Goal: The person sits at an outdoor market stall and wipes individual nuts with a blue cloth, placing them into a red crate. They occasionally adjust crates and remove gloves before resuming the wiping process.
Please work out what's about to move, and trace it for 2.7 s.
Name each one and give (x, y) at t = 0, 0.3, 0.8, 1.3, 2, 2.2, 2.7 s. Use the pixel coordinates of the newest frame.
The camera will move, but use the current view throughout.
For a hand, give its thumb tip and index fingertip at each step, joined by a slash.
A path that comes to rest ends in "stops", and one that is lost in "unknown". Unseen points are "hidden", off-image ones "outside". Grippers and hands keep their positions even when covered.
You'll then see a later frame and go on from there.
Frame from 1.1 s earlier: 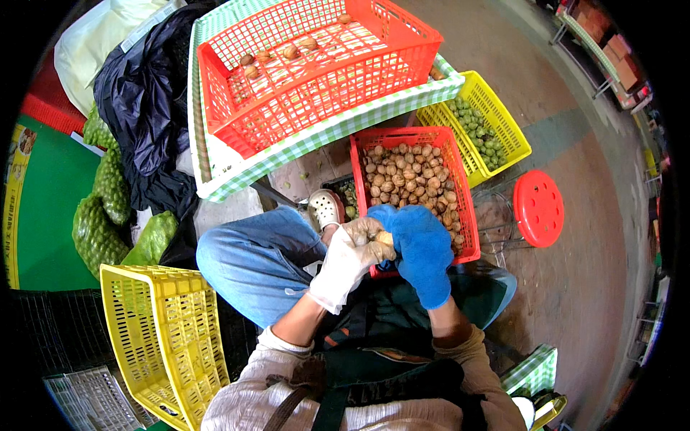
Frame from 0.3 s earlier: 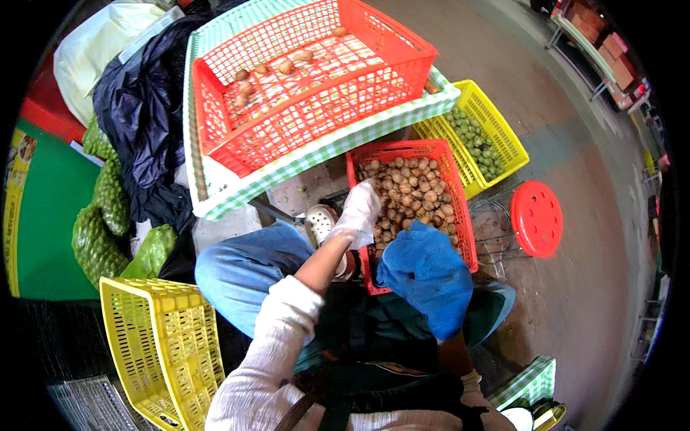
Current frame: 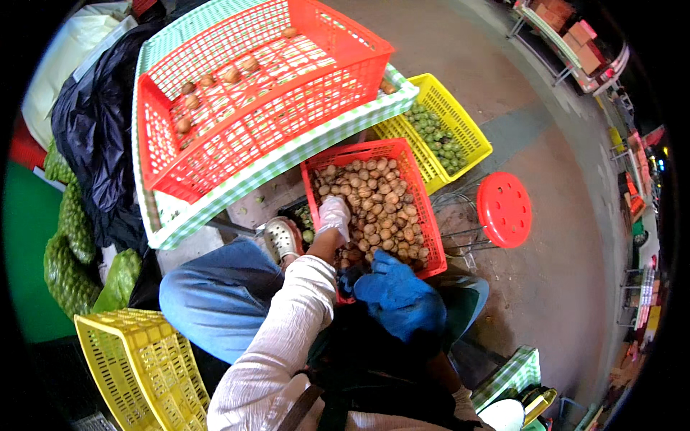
blue cloth: (392, 287) (386, 279) (341, 221) (362, 248) (369, 237) (358, 236) (359, 245)
brown walnut: hidden hidden (358, 259) (359, 271) (344, 261) (341, 258) (354, 261)
left hand: (341, 219)/(339, 212) (343, 212)/(337, 210) (365, 269)/(363, 254) (362, 281)/(353, 261) (331, 259)/(349, 236) (342, 266)/(350, 245) (340, 283)/(353, 258)
right hand: (406, 298)/(406, 284) (407, 288)/(407, 271) (365, 252)/(356, 235) (370, 253)/(347, 247) (353, 260)/(348, 245) (352, 259)/(344, 237) (349, 266)/(346, 247)

